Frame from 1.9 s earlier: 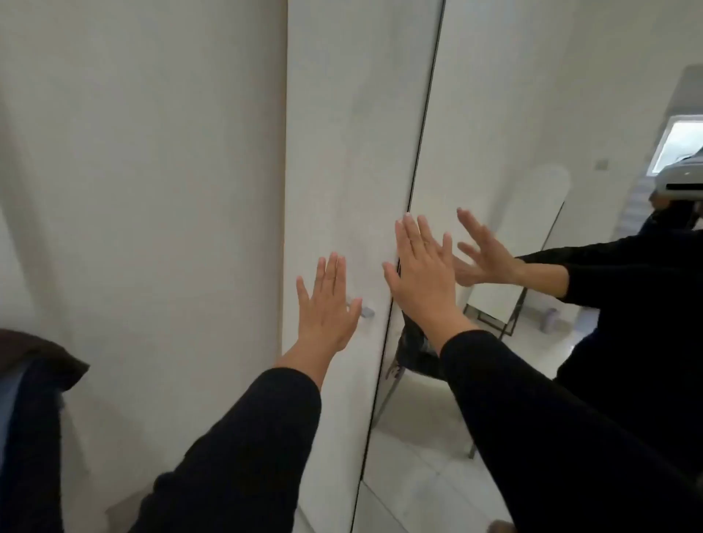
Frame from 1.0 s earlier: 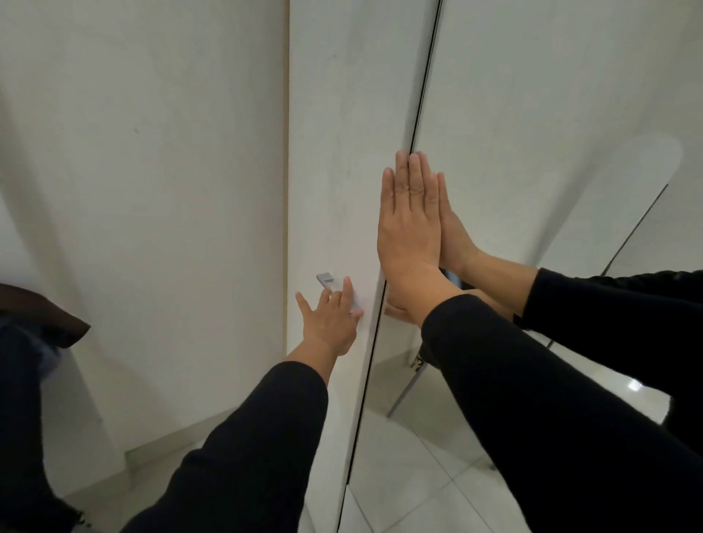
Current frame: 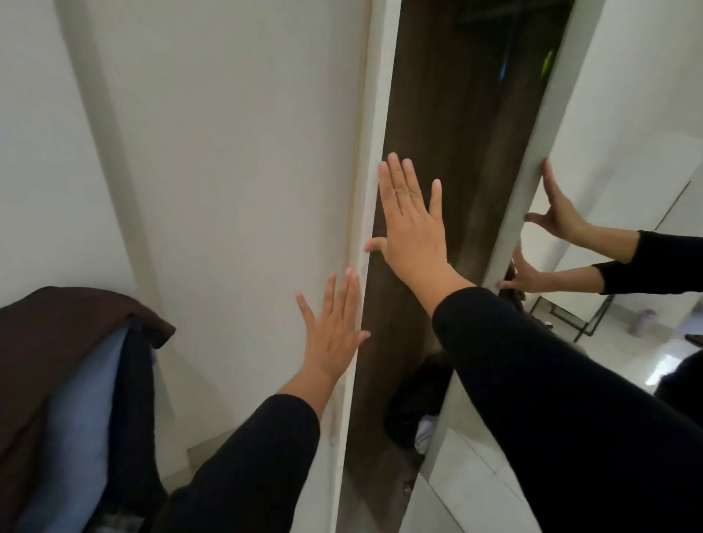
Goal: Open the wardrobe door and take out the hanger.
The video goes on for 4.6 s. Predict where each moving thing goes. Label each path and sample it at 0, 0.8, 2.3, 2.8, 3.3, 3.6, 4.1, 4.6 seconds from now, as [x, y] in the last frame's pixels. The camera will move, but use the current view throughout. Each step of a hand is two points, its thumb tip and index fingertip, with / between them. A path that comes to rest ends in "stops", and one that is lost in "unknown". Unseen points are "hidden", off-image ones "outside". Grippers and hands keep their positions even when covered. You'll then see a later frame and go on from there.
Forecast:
white wardrobe door: [357, 253] [292, 186] [272, 174] [265, 205] stops
blue plastic hanger: [503, 68] [503, 68] [503, 68] [503, 68] [503, 68] [503, 68] [503, 68] [487, 66]
green plastic hanger: [547, 63] [547, 63] [547, 63] [547, 63] [547, 63] [547, 63] [547, 63] [501, 66]
left hand: [374, 334]/[350, 272] [228, 288]/[213, 226] [223, 230]/[211, 192] [324, 177]/[316, 139] [429, 112]/[424, 77] [467, 87]/[468, 53] [509, 55]/[523, 34] [503, 79]/[502, 70]
right hand: [361, 237]/[386, 161] [228, 202]/[224, 142] [229, 177]/[230, 143] [333, 118]/[341, 83] [444, 68]/[461, 26] [472, 56]/[493, 14] [521, 39]/[548, 11] [528, 80]/[553, 49]

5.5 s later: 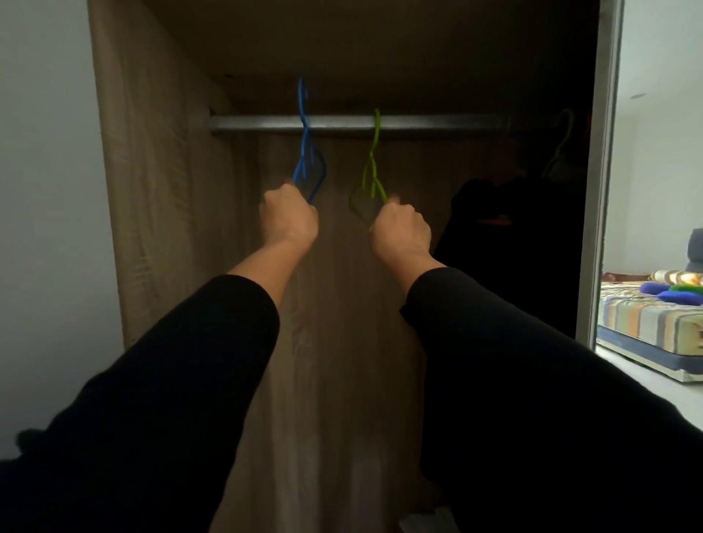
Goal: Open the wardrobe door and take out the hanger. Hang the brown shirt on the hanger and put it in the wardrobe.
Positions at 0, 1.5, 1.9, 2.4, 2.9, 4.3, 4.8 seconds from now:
blue plastic hanger: [305, 165] [225, 400] hidden hidden hidden hidden hidden
right hand: [388, 216]/[393, 206] [293, 387]/[321, 234] unknown

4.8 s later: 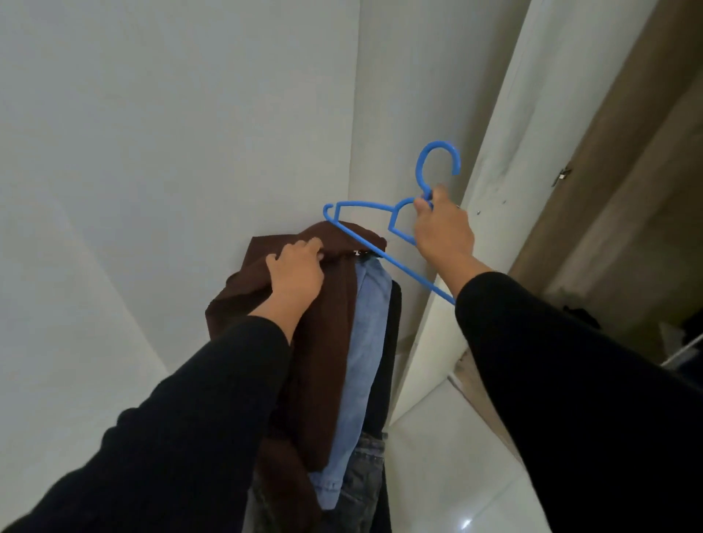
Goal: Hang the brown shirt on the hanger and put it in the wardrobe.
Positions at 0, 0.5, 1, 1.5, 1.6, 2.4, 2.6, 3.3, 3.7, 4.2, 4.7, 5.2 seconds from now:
blue plastic hanger: [408, 229] [460, 185] [531, 163] [556, 179] [556, 175] [430, 261] [375, 219] [309, 129] [185, 214] [141, 213] [300, 260] [262, 157]
brown shirt: [313, 335] [288, 339] [323, 388] [358, 508] outside outside outside outside outside outside outside outside
left hand: [316, 250]/[316, 246] [286, 134]/[273, 152] [302, 57]/[289, 93] [301, 76]/[305, 115] [303, 89]/[307, 134] [421, 142]/[399, 182] [362, 110]/[351, 127] outside [118, 79]/[144, 95] [31, 98]/[77, 98] [289, 191]/[288, 153] [173, 23]/[197, 80]
right hand: [423, 197]/[425, 196] [487, 128]/[486, 150] [584, 83]/[571, 110] [613, 60]/[585, 135] [626, 45]/[593, 124] [479, 133]/[449, 175] [441, 181]/[466, 187] [378, 272]/[383, 267] [389, 311]/[384, 302] [416, 262]/[391, 279] [382, 234]/[364, 232] [361, 160]/[364, 117]

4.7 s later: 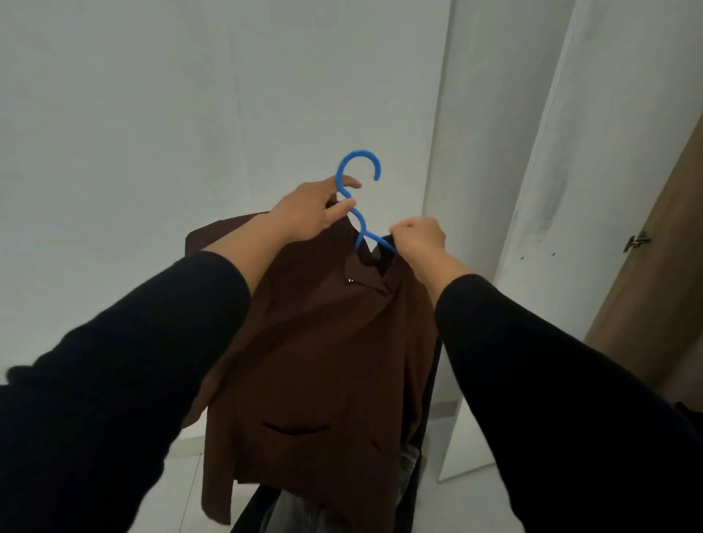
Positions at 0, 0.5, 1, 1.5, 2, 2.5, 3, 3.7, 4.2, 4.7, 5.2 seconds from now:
blue plastic hanger: [354, 231] [342, 183] [378, 185] [414, 205] [574, 185] outside outside outside outside outside outside
brown shirt: [319, 363] [336, 338] [366, 343] [384, 348] [475, 347] [606, 348] [626, 351] [624, 320] [638, 271] [644, 231] [700, 209]
left hand: [352, 197]/[357, 185] [324, 141]/[328, 157] [364, 144]/[365, 156] [415, 157]/[418, 164] [471, 188]/[456, 153] [553, 205]/[547, 196] [562, 186]/[560, 194] [689, 142]/[671, 147] outside/[695, 95] outside outside
right hand: [398, 228]/[393, 230] [384, 188]/[388, 171] [458, 205]/[469, 201] [422, 205]/[431, 210] [608, 195]/[644, 201] outside outside outside outside outside outside

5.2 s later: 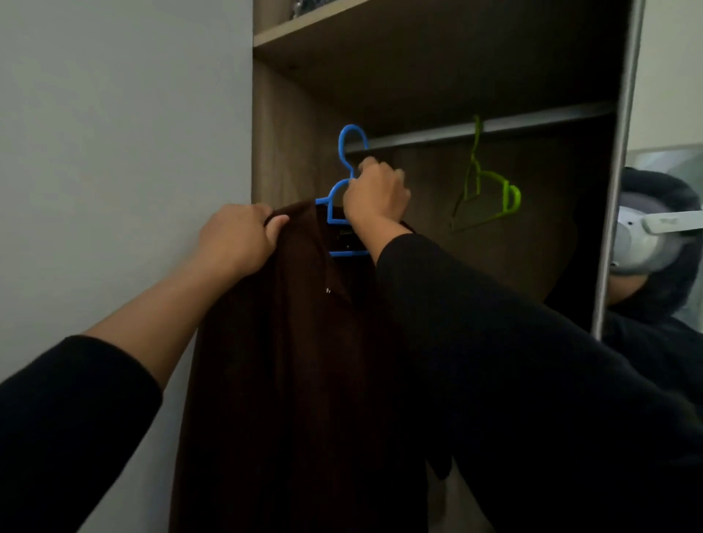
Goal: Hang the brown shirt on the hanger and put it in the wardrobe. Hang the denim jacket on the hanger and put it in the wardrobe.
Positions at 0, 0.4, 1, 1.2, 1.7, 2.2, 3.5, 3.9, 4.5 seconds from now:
blue plastic hanger: [341, 209] [365, 171] [374, 179] [371, 184] [364, 190] [369, 157] stops
green plastic hanger: [481, 192] [481, 192] [459, 195] [455, 190] [425, 179] [398, 192] hidden hidden hidden
brown shirt: [308, 374] [312, 310] [303, 262] [297, 265] [253, 279] hidden hidden hidden hidden
left hand: [284, 211]/[265, 223] [345, 168]/[334, 179] [368, 186]/[360, 194] [368, 191]/[358, 197] [395, 162]/[403, 185] [378, 195]/[386, 203] unknown
right hand: [356, 174]/[361, 165] [442, 165]/[457, 154] [451, 184]/[457, 196] [444, 180]/[447, 190] [406, 196]/[405, 199] [377, 228]/[375, 231] unknown

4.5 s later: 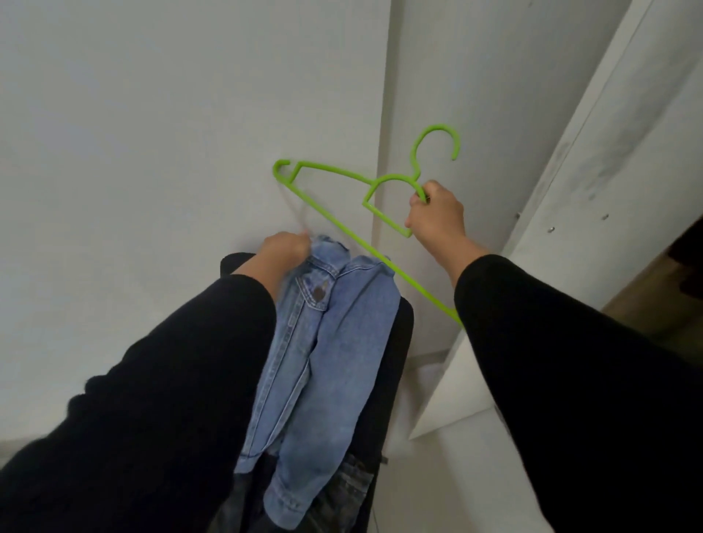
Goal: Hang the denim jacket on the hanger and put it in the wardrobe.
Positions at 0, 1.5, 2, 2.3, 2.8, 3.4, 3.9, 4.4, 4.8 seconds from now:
green plastic hanger: [393, 212] [243, 53] [597, 250] [531, 189] [646, 277] [384, 270] [329, 242] [346, 105] outside
light blue denim jacket: [321, 357] [222, 432] [282, 392] [159, 414] [193, 425] [163, 498] [144, 479] [171, 437] [176, 373]
left hand: [308, 231]/[288, 239] [266, 214]/[292, 184] [151, 6]/[183, 66] outside/[166, 3] [184, 41]/[153, 51] [243, 14]/[221, 70] [340, 89]/[358, 87] outside/[296, 4] outside
right hand: [421, 202]/[414, 207] [250, 137]/[306, 167] [500, 221]/[566, 220] [498, 182]/[544, 223] outside/[698, 298] [418, 116]/[427, 282] [378, 96]/[377, 232] [371, 133]/[428, 93] [329, 293]/[335, 283]

